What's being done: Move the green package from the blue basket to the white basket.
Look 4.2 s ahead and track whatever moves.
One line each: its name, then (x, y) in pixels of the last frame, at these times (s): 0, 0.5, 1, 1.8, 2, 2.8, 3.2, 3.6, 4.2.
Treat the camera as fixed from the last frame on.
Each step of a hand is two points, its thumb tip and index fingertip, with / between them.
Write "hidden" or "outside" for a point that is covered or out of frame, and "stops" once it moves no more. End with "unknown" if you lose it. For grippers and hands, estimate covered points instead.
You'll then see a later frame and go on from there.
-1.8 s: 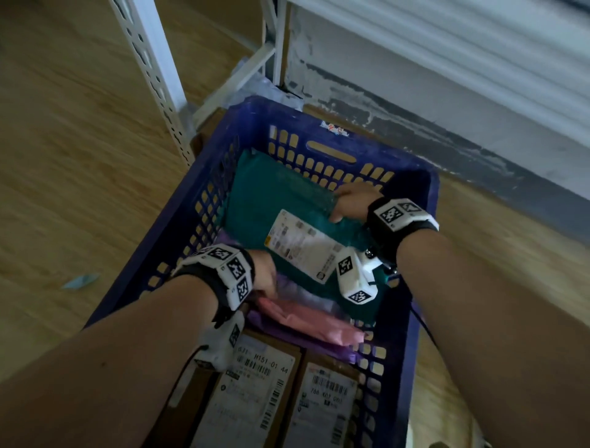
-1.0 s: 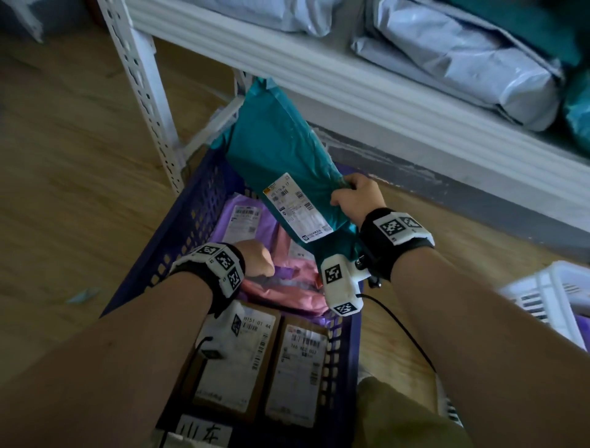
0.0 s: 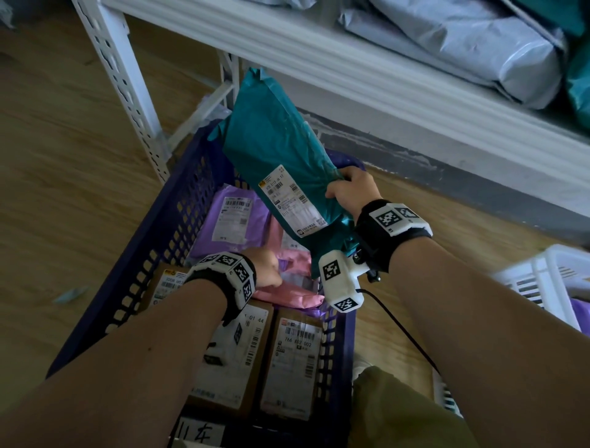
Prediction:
green mailer package: (284, 169) (272, 141) (253, 191) (242, 174) (249, 156) (589, 193) hidden outside outside
left hand: (275, 280)/(271, 282) (247, 188)/(250, 184) (185, 160)/(199, 151) (176, 159)/(192, 147) (186, 147)/(208, 144) (486, 161)/(509, 141) outside outside outside
right hand: (328, 191)/(327, 175) (337, 179)/(334, 167) (312, 222)/(302, 203) (299, 210)/(288, 197) (298, 203)/(287, 184) outside unknown

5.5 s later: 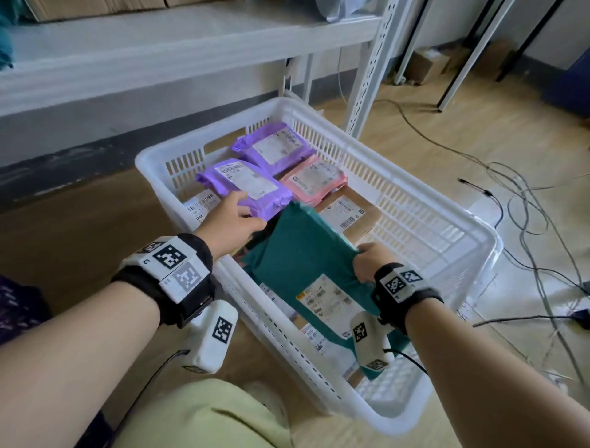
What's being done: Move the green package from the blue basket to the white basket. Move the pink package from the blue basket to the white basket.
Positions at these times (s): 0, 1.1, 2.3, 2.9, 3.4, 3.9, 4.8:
green mailer package: (313, 282) (298, 302) hidden hidden hidden hidden hidden
left hand: (264, 220)/(250, 194) (242, 222)/(247, 213) outside outside outside outside outside
right hand: (363, 264)/(349, 263) (325, 326)/(339, 305) outside outside outside outside outside

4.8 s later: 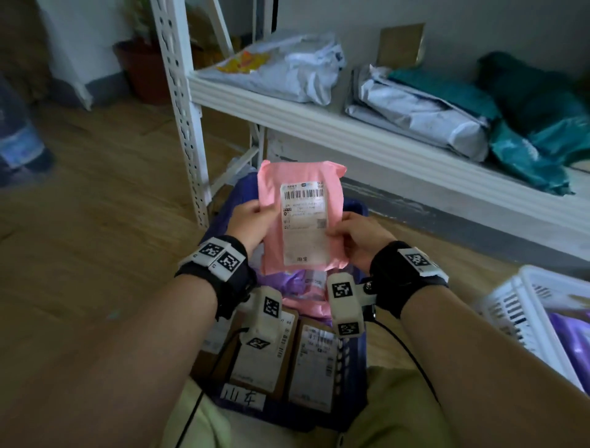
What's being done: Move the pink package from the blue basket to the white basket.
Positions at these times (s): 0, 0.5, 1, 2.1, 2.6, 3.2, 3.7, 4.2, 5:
pink mailer package: (301, 218) (308, 219) (304, 219) (422, 277) outside outside outside outside outside
left hand: (290, 202)/(283, 217) (281, 202)/(284, 206) (275, 202)/(280, 207) (430, 251)/(420, 262) outside outside outside outside outside
right hand: (328, 238)/(324, 226) (336, 224)/(336, 223) (334, 222)/(329, 220) (467, 292)/(471, 290) outside outside outside outside outside

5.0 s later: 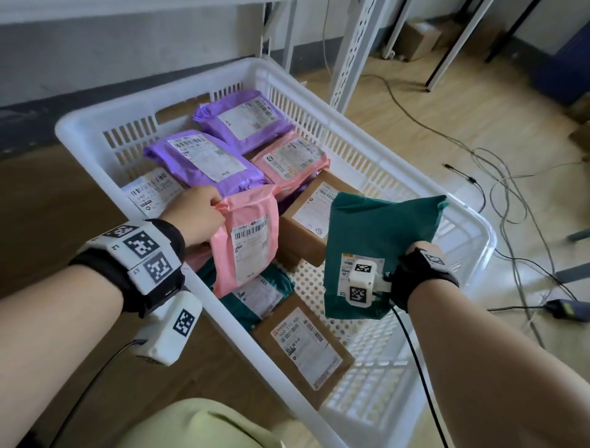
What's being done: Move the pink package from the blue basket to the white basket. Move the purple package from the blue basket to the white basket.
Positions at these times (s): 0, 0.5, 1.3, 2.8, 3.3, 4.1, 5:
green mailer package: (376, 251) (363, 258) (365, 249) (351, 242) (351, 242) hidden hidden
pink mailer package: (246, 240) (246, 246) (251, 249) (237, 279) (246, 283) hidden hidden
left hand: (221, 212)/(222, 213) (223, 220)/(225, 221) (225, 218)/(228, 220) (223, 223)/(234, 220) (220, 215)/(229, 211) unknown
right hand: (399, 263)/(404, 265) (395, 271)/(399, 271) (371, 255)/(374, 264) (243, 291)/(250, 246) (259, 252)/(262, 251) outside outside

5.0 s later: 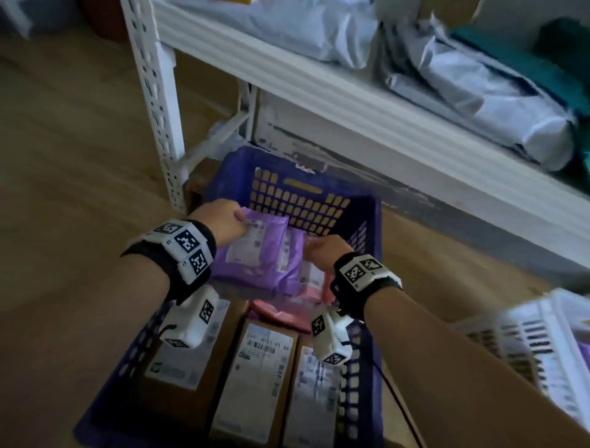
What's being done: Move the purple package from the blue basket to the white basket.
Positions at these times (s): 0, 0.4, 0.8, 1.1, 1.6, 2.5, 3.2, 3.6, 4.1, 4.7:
larger purple mailer package: (252, 248) (257, 241) (262, 240) (288, 230) (325, 249) (318, 241) (320, 244) (317, 243) (316, 251) (314, 311)
left hand: (249, 225)/(244, 222) (251, 237)/(248, 238) (257, 240)/(249, 235) (253, 222)/(242, 234) (278, 227)/(281, 241) (252, 214)/(262, 230) (254, 217)/(258, 232) (249, 215)/(257, 232) (257, 217)/(268, 236) (259, 235)/(263, 233)

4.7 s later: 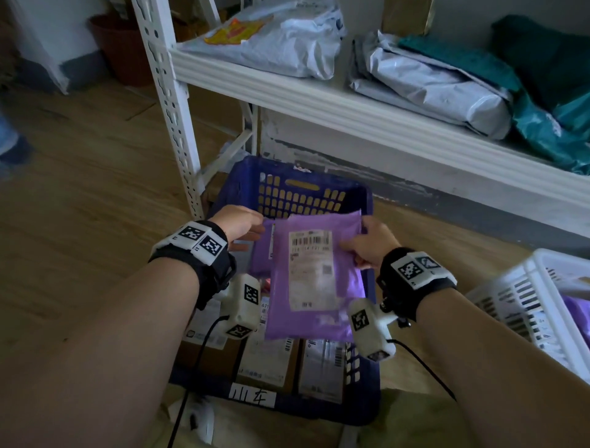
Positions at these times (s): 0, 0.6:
larger purple mailer package: (313, 275) (289, 333)
left hand: (263, 217)/(267, 217) (272, 233)/(278, 234)
right hand: (346, 244)/(345, 232) (325, 269)/(327, 263)

